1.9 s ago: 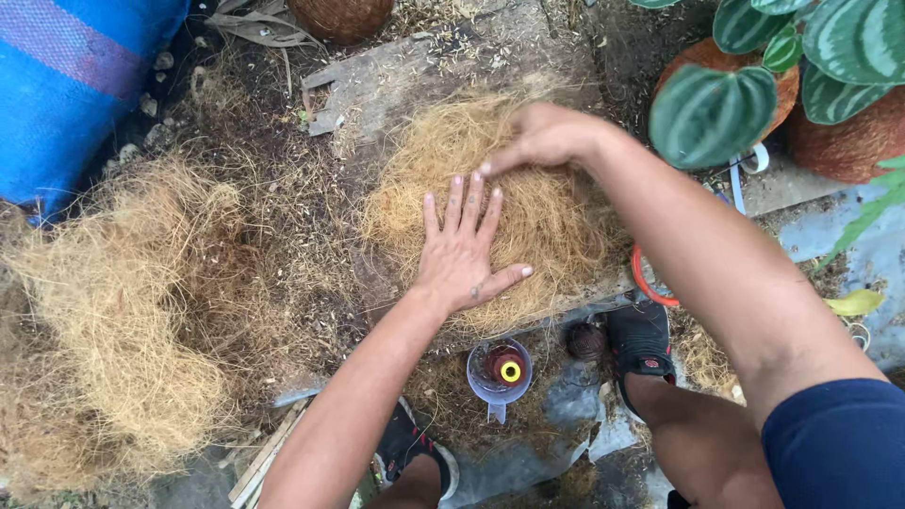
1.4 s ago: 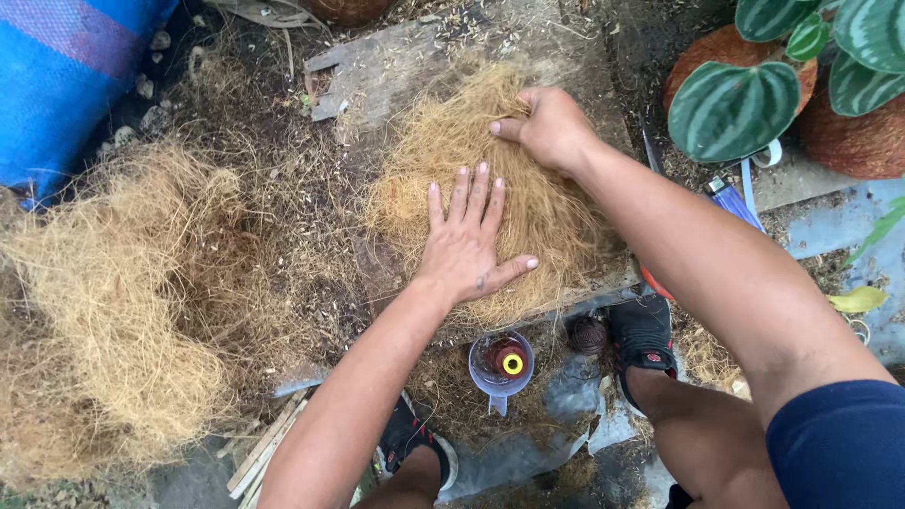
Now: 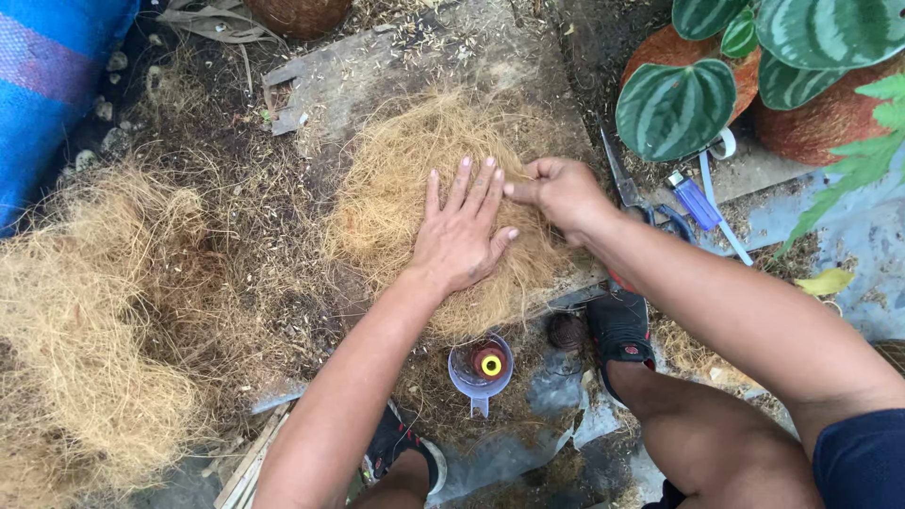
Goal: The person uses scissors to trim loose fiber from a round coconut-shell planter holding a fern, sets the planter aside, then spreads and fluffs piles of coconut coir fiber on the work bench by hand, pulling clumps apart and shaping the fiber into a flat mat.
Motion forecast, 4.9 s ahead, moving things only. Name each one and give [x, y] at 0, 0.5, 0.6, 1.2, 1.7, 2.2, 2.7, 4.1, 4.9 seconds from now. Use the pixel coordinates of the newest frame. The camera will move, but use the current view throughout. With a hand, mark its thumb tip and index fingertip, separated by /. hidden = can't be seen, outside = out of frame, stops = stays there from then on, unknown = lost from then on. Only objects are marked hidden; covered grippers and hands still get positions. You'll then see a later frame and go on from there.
left hand: [520, 227]/[503, 167] [515, 226]/[506, 172] [517, 227]/[510, 172] [536, 233]/[500, 154] [537, 264]/[504, 170] [534, 270]/[519, 179] [535, 273]/[501, 163] [472, 254]/[458, 233] [460, 324]/[442, 237]
right hand: [502, 182]/[506, 179] [516, 124]/[525, 137] [494, 130]/[507, 140] [519, 175]/[531, 179] [532, 185]/[540, 182] [551, 211]/[550, 192] [530, 227]/[526, 212] [522, 244]/[514, 232] [506, 294]/[476, 220]

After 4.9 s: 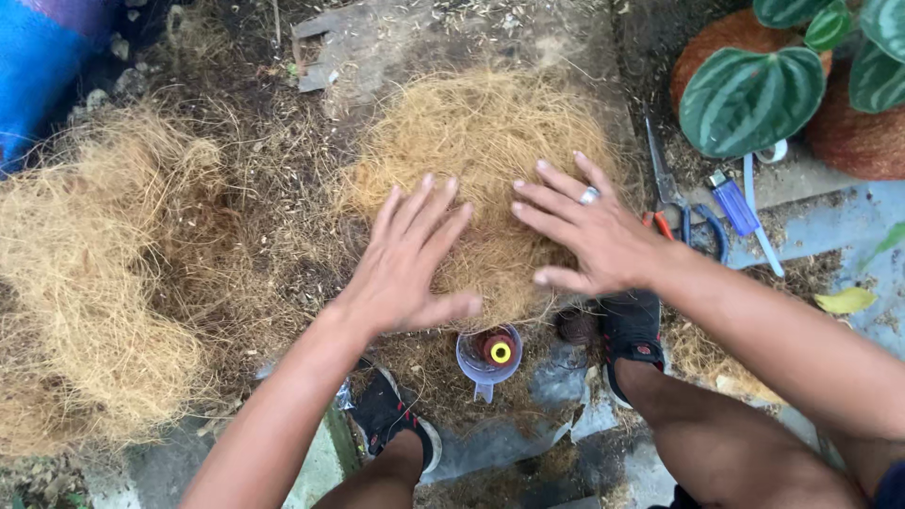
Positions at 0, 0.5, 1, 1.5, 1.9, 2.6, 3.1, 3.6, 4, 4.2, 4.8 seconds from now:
round coir fiber mat: [478, 188] [482, 177] [480, 180] [480, 180] [482, 187] [480, 187] [472, 170] [477, 172] [478, 168] [482, 173] [470, 168]
left hand: [480, 310]/[469, 219] [408, 282]/[410, 271] [445, 276]/[411, 225] [448, 257]/[372, 186] [459, 272]/[411, 190] [443, 283]/[431, 221] [439, 281]/[420, 254] [429, 305]/[407, 286] [463, 313]/[472, 293] [448, 310]/[455, 299] [471, 301]/[456, 260]
right hand: [530, 284]/[507, 204] [523, 297]/[484, 275] [516, 308]/[481, 282] [542, 248]/[573, 171] [522, 260]/[539, 179] [438, 192]/[419, 119] [472, 281]/[451, 216] [489, 271]/[466, 204] [524, 308]/[495, 290] [533, 301]/[503, 291] [542, 305]/[529, 274]

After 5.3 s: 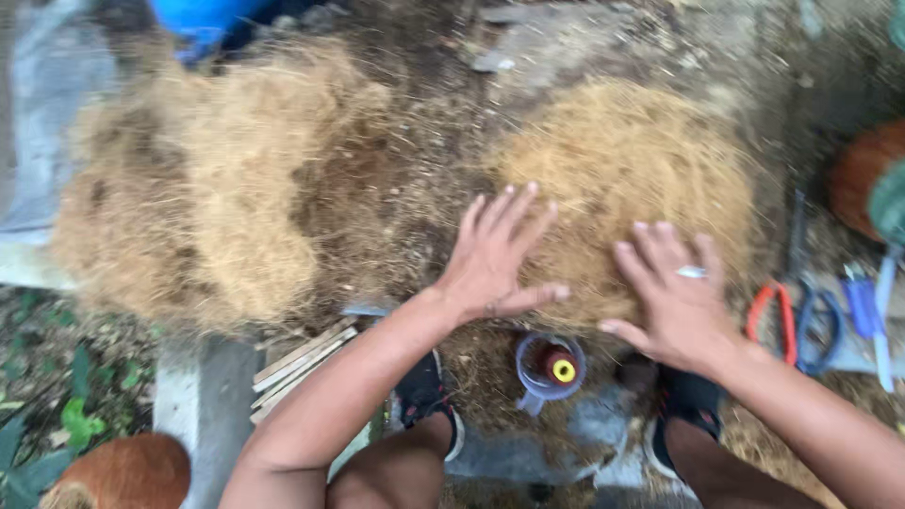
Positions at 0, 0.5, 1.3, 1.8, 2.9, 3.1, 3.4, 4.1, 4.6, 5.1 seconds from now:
loose coir fiber pile: [240, 184] [249, 162] [275, 159] [264, 146] [281, 159] [249, 173] [216, 190] stops
small coir fiber tuft: hidden hidden hidden hidden [372, 272] [365, 275] [566, 68] [530, 174] [545, 206] [535, 216]
left hand: [560, 281]/[544, 197] [227, 167]/[213, 169] [160, 165]/[161, 136] [216, 176]/[232, 176] [360, 188]/[363, 159] [322, 171]/[287, 120] [264, 179]/[235, 148] [543, 223]/[526, 195] [532, 229]/[518, 154] [526, 244]/[495, 196]
right hand: [606, 319]/[627, 239] [620, 271]/[627, 216] [274, 239]/[315, 204] [243, 195]/[256, 154] [362, 266]/[364, 253] [377, 295]/[367, 281] [551, 129]/[539, 75] [565, 197]/[560, 184] [573, 179]/[571, 184] [545, 186]/[539, 186]

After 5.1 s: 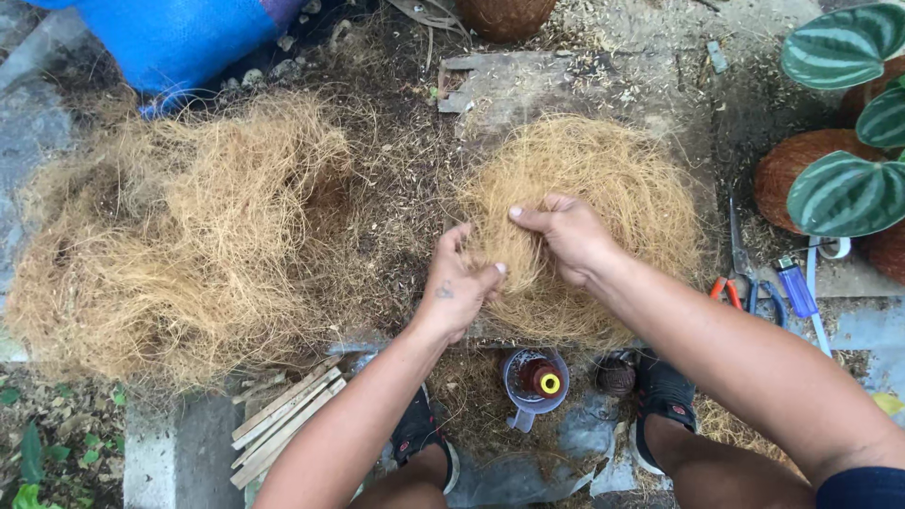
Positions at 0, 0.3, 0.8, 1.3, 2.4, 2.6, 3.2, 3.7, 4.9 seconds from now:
loose coir fiber pile: [187, 240] [187, 240] [187, 240] [187, 240] [187, 240] [187, 240] [187, 240] [187, 240] [155, 219]
small coir fiber tuft: [506, 238] [496, 231] [490, 221] [524, 175] [493, 266] [485, 266] hidden hidden hidden
left hand: [501, 263]/[467, 222] [467, 241]/[413, 209] [470, 237]/[429, 187] [463, 231]/[425, 207] [471, 275]/[457, 252] [464, 265]/[451, 239] [458, 263]/[459, 225] [530, 257]/[515, 199] [82, 186]/[91, 148]
right hand: [513, 209]/[507, 210] [497, 209]/[500, 198] [518, 244]/[515, 205] [562, 186]/[561, 176] [506, 303]/[500, 269] [500, 325]/[498, 261] [505, 347]/[508, 264] [512, 353]/[513, 264] [504, 309]/[499, 225]

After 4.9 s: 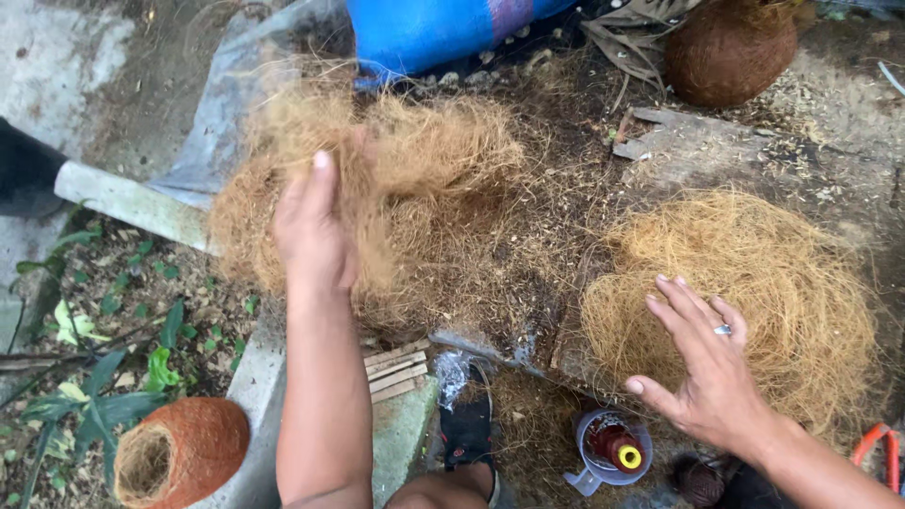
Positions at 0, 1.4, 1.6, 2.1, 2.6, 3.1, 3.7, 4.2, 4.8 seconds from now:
round coir fiber mat: [733, 308] [733, 308] [733, 308] [733, 308] [733, 308] [733, 308] [733, 308] [733, 308] [736, 332]
loose coir fiber pile: [353, 191] [343, 219] stops
wispy coir fiber tuft: [314, 134] [744, 304] outside [688, 344] [750, 306] [672, 293] [673, 255] [693, 310] [635, 278]
left hand: [327, 152]/[339, 122] [654, 360]/[666, 298] [610, 306]/[632, 280] [696, 328]/[672, 275] [727, 311]/[661, 201] [640, 285]/[624, 270] [632, 262]/[625, 249] [658, 297]/[618, 231] [625, 276]/[610, 267]
right hand: [629, 384]/[654, 298] [736, 277]/[731, 277] [873, 257]/[867, 251] [671, 364]/[655, 354] [767, 275]/[744, 278] [715, 275]/[733, 264] [714, 285]/[738, 262] [721, 326]/[714, 319] [634, 323]/[645, 280]

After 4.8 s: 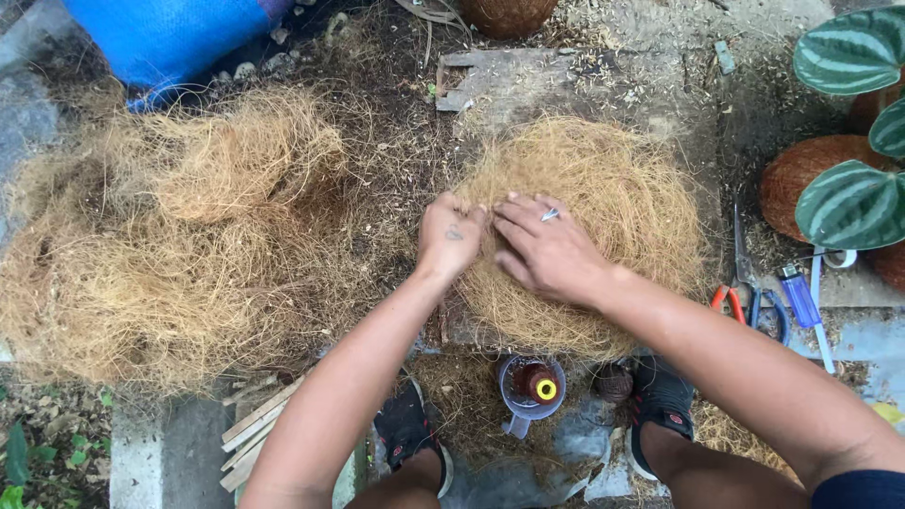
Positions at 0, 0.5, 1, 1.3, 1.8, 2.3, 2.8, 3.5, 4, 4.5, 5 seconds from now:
round coir fiber mat: [580, 233] [578, 236] [572, 239] [573, 240] [575, 243] [568, 250] [572, 248] [572, 236] stops
rounded coir fiber clump: [247, 158] [247, 158] [247, 158] [247, 158] [247, 158] [247, 158] [247, 158] [247, 158] [247, 158] [244, 140] [216, 116]
left hand: [480, 214]/[467, 209] [463, 215]/[446, 203] [555, 288]/[554, 225] [548, 301]/[562, 248] [547, 302]/[564, 253] [548, 300]/[552, 240] [556, 288]/[560, 232] [549, 271]/[526, 200] [547, 271]/[537, 187] [244, 174]/[220, 169] [127, 155]/[152, 148]
right hand: [497, 255]/[494, 212] [509, 260]/[490, 223] [490, 187]/[460, 149] [476, 217]/[470, 189] [475, 204]/[476, 208] [481, 158]/[480, 125] [502, 187]/[507, 190] [566, 240]/[558, 183] [563, 272]/[561, 190] [609, 219]/[616, 171] [466, 226]/[458, 191]

